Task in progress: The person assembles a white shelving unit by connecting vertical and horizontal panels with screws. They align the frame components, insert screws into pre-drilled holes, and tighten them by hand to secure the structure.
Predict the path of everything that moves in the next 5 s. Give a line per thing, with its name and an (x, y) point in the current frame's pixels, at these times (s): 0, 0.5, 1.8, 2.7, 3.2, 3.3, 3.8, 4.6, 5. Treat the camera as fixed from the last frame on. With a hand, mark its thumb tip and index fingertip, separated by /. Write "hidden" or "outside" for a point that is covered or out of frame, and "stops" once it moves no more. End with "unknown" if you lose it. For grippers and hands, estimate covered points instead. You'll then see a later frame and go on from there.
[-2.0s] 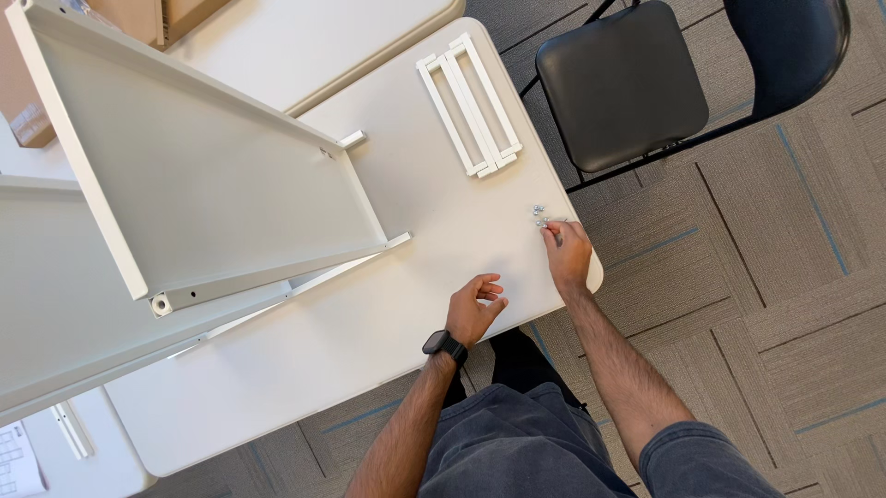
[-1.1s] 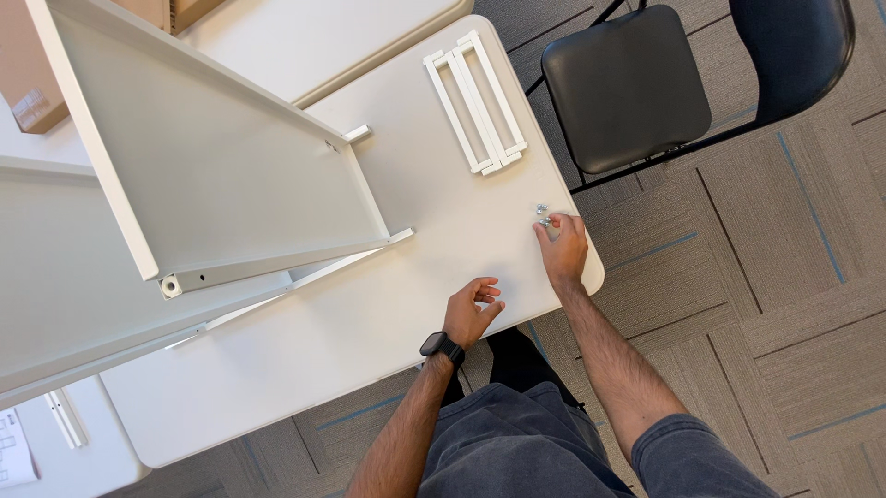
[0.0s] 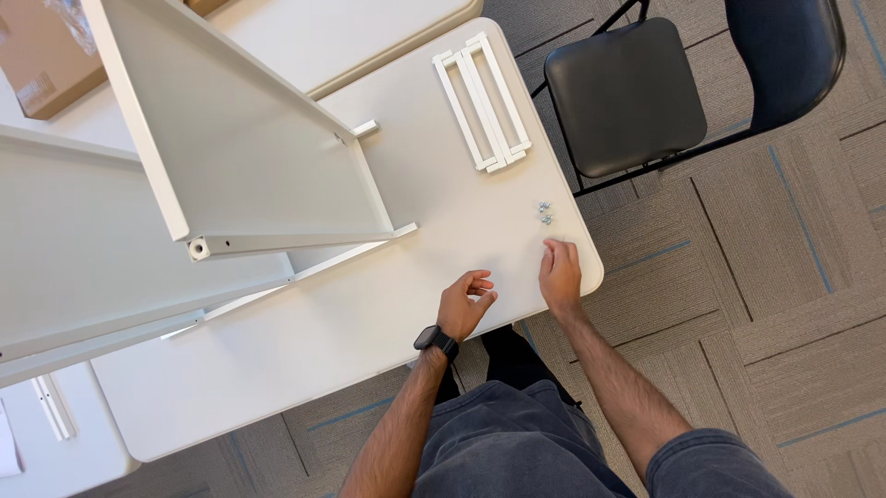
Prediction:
white shelving unit: (187, 214) (187, 214) (169, 239) (156, 219) (146, 201) (144, 200) (147, 184) (153, 207) (186, 224)
left hand: (492, 295)/(490, 274) (479, 303)/(476, 283) (281, 300)/(271, 288) (237, 314)/(245, 317) (250, 322)/(260, 336) (252, 317)/(260, 332) (234, 318)/(243, 334) (210, 334)/(226, 349) (206, 335)/(222, 349)
right hand: (549, 250)/(542, 242) (542, 259)/(536, 251) (328, 234)/(351, 217) (311, 216)/(341, 208) (280, 175)/(306, 163) (273, 177)/(298, 165) (310, 208)/(327, 195) (307, 196)/(323, 183) (324, 193)/(341, 180)

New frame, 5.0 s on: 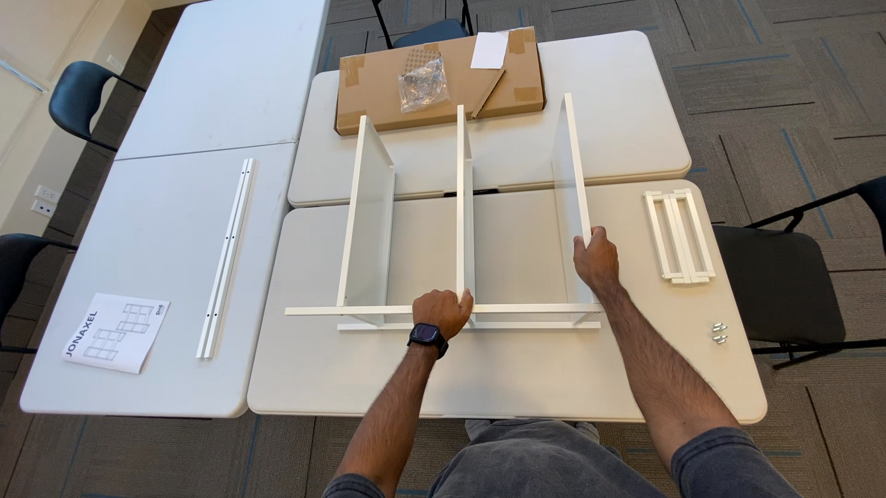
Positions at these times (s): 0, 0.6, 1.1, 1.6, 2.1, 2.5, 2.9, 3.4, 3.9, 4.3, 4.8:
white shelving unit: (464, 221) (463, 226) (467, 226) (462, 222) (440, 233) (427, 215) (426, 177) (420, 169) (421, 175) (425, 190) (412, 194)
left hand: (469, 294)/(453, 316) (468, 292)/(451, 313) (478, 319)/(450, 310) (464, 299)/(448, 304) (428, 191)/(414, 184) (415, 136)/(387, 142) (432, 141)/(399, 76) (418, 204)/(396, 240) (410, 194)/(395, 237) stops
right hand: (579, 237)/(590, 234) (661, 265)/(647, 262) (570, 309)/(588, 315) (576, 298)/(592, 322) (594, 212)/(604, 244) (593, 173)/(630, 185) (590, 136)/(618, 139) (586, 109)/(591, 115) (581, 111)/(593, 106) (580, 120)/(595, 112) (588, 112)/(589, 103)

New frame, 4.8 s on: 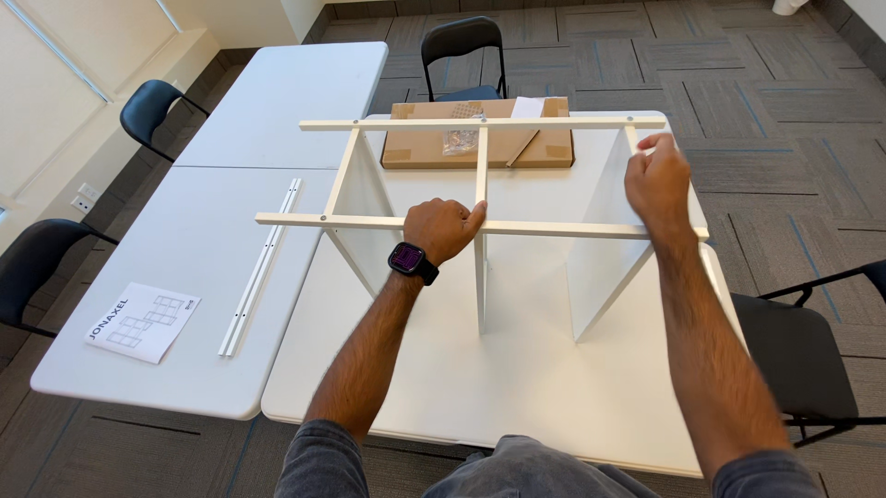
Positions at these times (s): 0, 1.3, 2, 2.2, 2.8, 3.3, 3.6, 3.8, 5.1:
metal hex key: hidden (518, 218) (505, 222) (502, 223) (490, 227) (490, 212) (493, 203) (487, 207) (452, 215)
left hand: (483, 205)/(460, 242) (453, 207)/(440, 233) (449, 214)/(438, 232) (448, 215)/(438, 233) (448, 215)/(438, 235) (476, 222)/(443, 246) (477, 222)/(444, 242) (477, 223)/(444, 240) (482, 230)/(444, 244)
right hand: (642, 156)/(643, 149) (484, 218)/(480, 212) (479, 224)/(479, 221) (479, 228)/(479, 224) (477, 224)/(467, 220) (487, 211)/(485, 208) (489, 209)/(489, 193) (489, 204)/(493, 197) (459, 214)/(454, 211)

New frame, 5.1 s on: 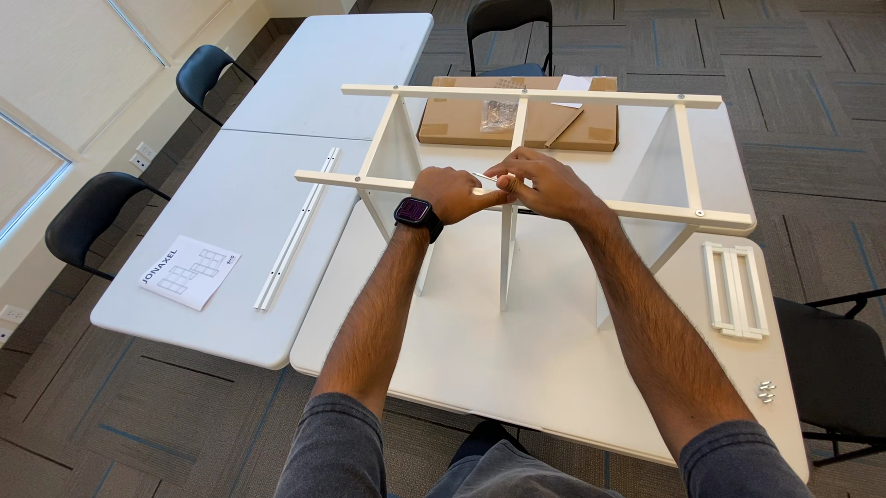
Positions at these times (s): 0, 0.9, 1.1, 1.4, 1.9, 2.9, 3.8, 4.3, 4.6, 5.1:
metal hex key: (486, 178) (519, 182) (513, 176) (509, 181) (494, 195) (499, 193) (526, 202) (491, 189) (523, 187) (496, 178)
left hand: (514, 196)/(475, 210) (513, 192)/(479, 202) (514, 194)/(478, 200) (512, 197)/(507, 185) stops
right hand: (493, 177)/(488, 176) (524, 151)/(523, 180) (518, 149)/(519, 172) (510, 156)/(512, 170) (511, 179)/(497, 197) (507, 188)/(489, 192) (538, 161)/(518, 198) (509, 176)/(493, 182) (534, 150)/(519, 189) (506, 171)/(493, 174)

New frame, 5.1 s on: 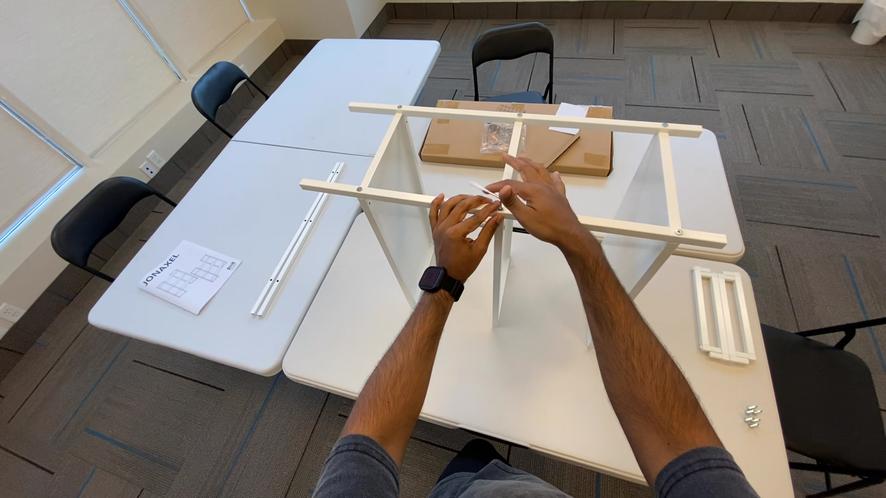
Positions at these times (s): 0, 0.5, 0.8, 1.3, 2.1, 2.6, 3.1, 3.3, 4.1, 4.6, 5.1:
metal hex key: (486, 192) (505, 206) (506, 204) (509, 202) (522, 201) (522, 198) (517, 191) (521, 190) (604, 355) (664, 407) hidden
small silver screw: (501, 209) (502, 210) (502, 210) (502, 209) (501, 207) (500, 206) (495, 202) (496, 203) (594, 344) (642, 396) (688, 420)
left hand: (501, 216)/(499, 202) (501, 213)/(498, 201) (501, 211)/(498, 202) (503, 213)/(499, 203) (503, 212)/(499, 204) (501, 209)/(497, 203) (497, 200)/(494, 197) (497, 202)/(496, 198) (599, 347)/(598, 340) (645, 398)/(651, 389) (646, 406)/(651, 398)
right hand: (494, 186)/(484, 190) (499, 190)/(509, 210) (498, 185)/(499, 188) (525, 171)/(504, 203) (494, 210)/(500, 198) (502, 200)/(501, 191) (509, 185)/(507, 179) (517, 183)/(515, 179) (593, 351)/(587, 348) (647, 392)/(639, 390) (685, 418)/(689, 416)

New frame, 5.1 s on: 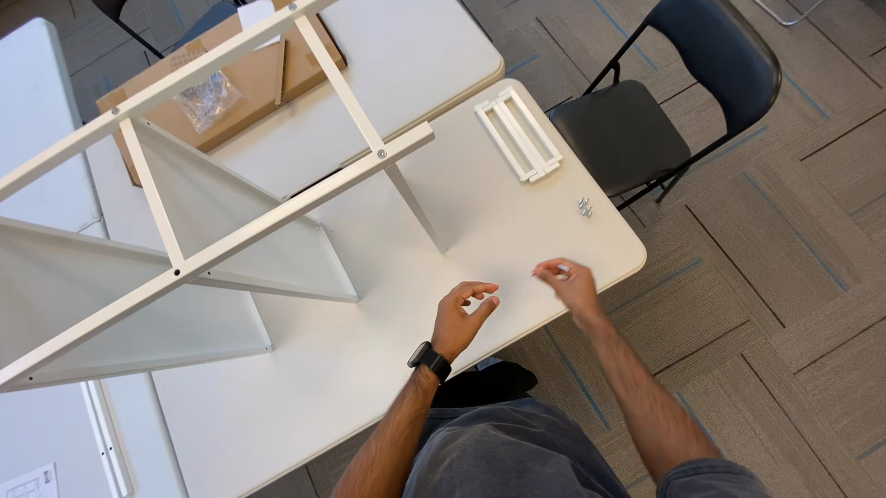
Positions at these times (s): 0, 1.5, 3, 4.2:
small silver screw: (537, 271) (567, 224) hidden hidden
left hand: (497, 300)/(497, 288) (465, 308)/(463, 300) (390, 167)/(363, 160) (387, 168)/(360, 165)
right hand: (534, 273)/(536, 267) (565, 226)/(568, 221) (379, 136)/(379, 135) (376, 138)/(379, 136)

